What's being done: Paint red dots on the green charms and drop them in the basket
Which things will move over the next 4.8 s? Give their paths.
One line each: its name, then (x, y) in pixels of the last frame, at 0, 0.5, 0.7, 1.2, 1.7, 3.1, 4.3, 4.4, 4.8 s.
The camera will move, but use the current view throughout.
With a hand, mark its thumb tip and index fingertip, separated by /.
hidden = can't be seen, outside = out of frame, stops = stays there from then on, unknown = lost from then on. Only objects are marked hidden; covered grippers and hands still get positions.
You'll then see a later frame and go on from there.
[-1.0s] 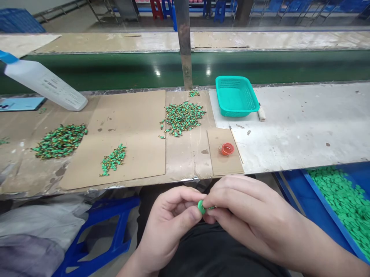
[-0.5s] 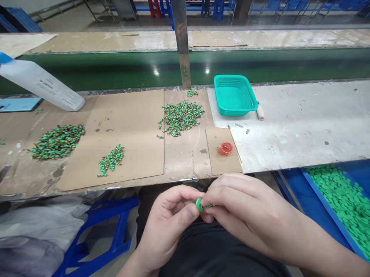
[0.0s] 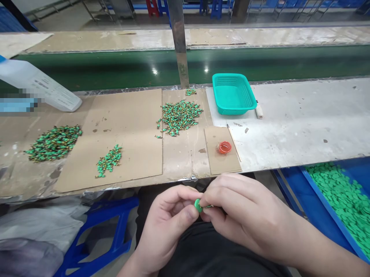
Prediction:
round green disc: (198, 205) (198, 205) (197, 205) (197, 204) (198, 205) (199, 214) (200, 208) (200, 208) (198, 205)
small green and gold charm: (207, 206) (206, 207) (205, 207) (207, 206) (207, 206) (210, 218) (208, 205) (208, 203) (206, 201)
left hand: (198, 207)/(201, 200) (201, 205)/(202, 200) (202, 206)/(203, 200) (198, 204)/(203, 200) (199, 205)/(203, 199) (202, 217)/(197, 217) (201, 211)/(200, 205) (201, 209)/(199, 205) (201, 208)/(198, 203)
right hand: (207, 207)/(206, 216) (208, 208)/(204, 215) (208, 208)/(204, 217) (208, 208)/(205, 217) (208, 208)/(205, 214) (208, 223)/(205, 223) (204, 209)/(203, 213) (203, 207)/(201, 213) (206, 202)/(198, 213)

